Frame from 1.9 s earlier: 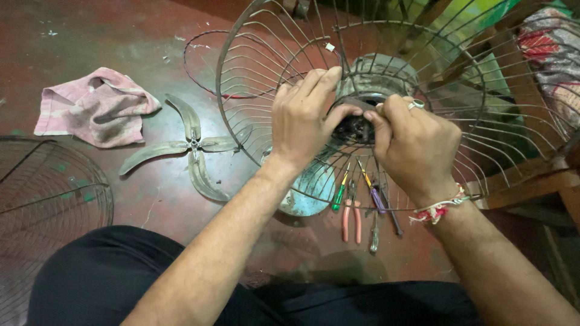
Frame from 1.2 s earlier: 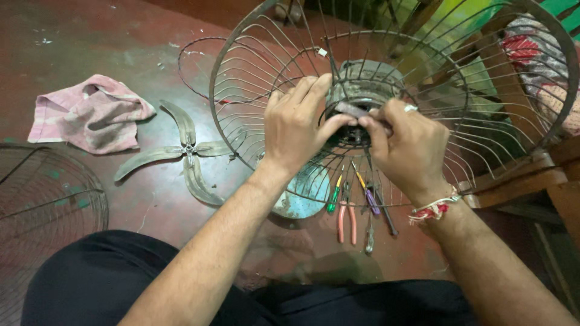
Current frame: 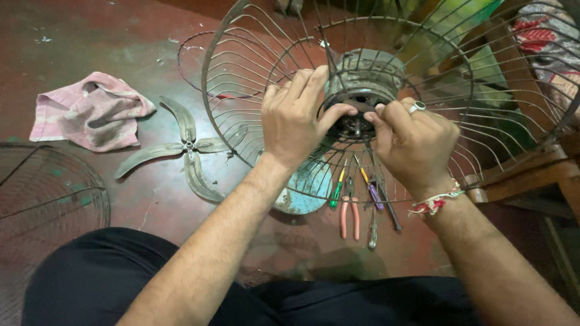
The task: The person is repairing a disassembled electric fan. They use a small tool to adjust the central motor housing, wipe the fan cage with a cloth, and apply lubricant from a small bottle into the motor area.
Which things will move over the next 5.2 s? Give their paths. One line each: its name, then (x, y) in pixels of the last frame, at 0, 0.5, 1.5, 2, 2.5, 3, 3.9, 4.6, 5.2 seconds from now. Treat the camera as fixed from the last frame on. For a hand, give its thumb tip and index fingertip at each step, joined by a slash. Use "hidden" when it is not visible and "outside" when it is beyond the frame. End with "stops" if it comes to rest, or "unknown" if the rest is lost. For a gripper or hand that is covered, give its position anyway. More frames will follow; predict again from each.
right hand: (372, 109)/(384, 120) (364, 101)/(378, 111) (368, 113)/(383, 130) (370, 115)/(389, 123) (365, 122)/(377, 134) (363, 120)/(372, 130) (369, 121)/(382, 131) (372, 111)/(386, 125) (368, 110)/(386, 125)

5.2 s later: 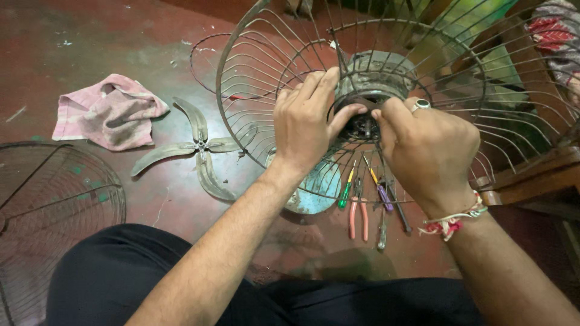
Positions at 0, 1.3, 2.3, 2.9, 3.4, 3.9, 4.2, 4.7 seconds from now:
left hand: (361, 108)/(335, 70) (358, 108)/(334, 69) (356, 114)/(336, 68) (361, 119)/(333, 66) (360, 119)/(334, 66) (359, 121)/(334, 67) (358, 120)/(334, 67) (359, 126)/(334, 69)

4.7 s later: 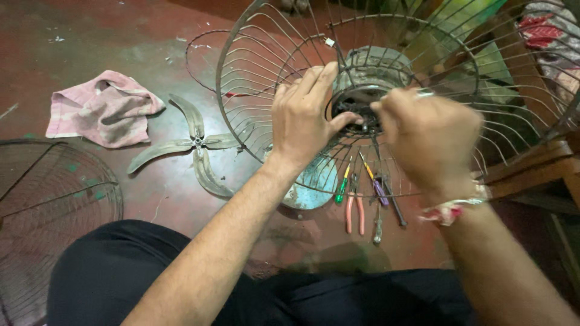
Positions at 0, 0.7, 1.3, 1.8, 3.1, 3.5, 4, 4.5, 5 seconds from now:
left hand: (356, 122)/(331, 66) (359, 123)/(331, 65) (360, 114)/(331, 68) (353, 107)/(333, 67) (352, 118)/(329, 67) stops
right hand: (374, 104)/(393, 114) (372, 105)/(394, 118) (372, 107)/(390, 119) (367, 110)/(386, 116) (371, 104)/(390, 115) (366, 114)/(383, 124) (367, 110)/(383, 123) (378, 107)/(398, 120) (377, 112)/(394, 124)

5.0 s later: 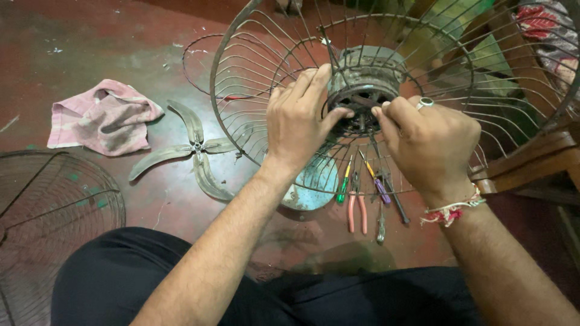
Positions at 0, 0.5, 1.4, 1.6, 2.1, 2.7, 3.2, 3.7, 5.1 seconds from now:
flat metal file: (367, 103) (365, 108) (377, 113) (373, 108) (366, 100) (365, 102) (363, 100) (381, 108) (367, 109)
right hand: (375, 108)/(392, 120) (370, 114)/(384, 120) (381, 122)/(385, 118) (375, 116)/(378, 104) (372, 112)/(373, 100) (371, 107)/(370, 102) (362, 103)/(364, 112) (380, 117)/(375, 117) (367, 120)/(380, 107)

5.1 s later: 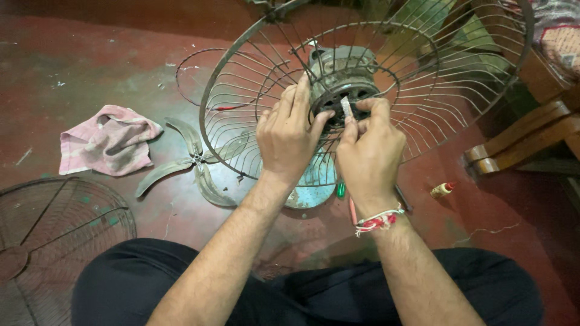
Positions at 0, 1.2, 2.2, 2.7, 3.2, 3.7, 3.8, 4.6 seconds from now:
right hand: (349, 119)/(360, 106) (347, 115)/(351, 113) (350, 112)/(347, 108) (347, 117)/(348, 115) (350, 113)/(349, 108) (349, 114)/(348, 112) (347, 113)/(347, 110) (353, 114)/(354, 112)

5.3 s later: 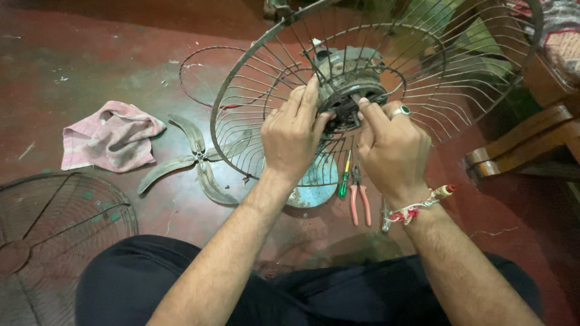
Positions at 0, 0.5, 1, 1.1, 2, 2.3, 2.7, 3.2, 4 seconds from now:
right hand: (362, 114)/(360, 103) (361, 111)/(364, 110) (366, 107)/(373, 106) (359, 106)/(366, 111) (359, 107)/(354, 126) (359, 107)/(357, 122) (360, 108)/(357, 124) (357, 106)/(353, 120) (362, 111)/(356, 123)

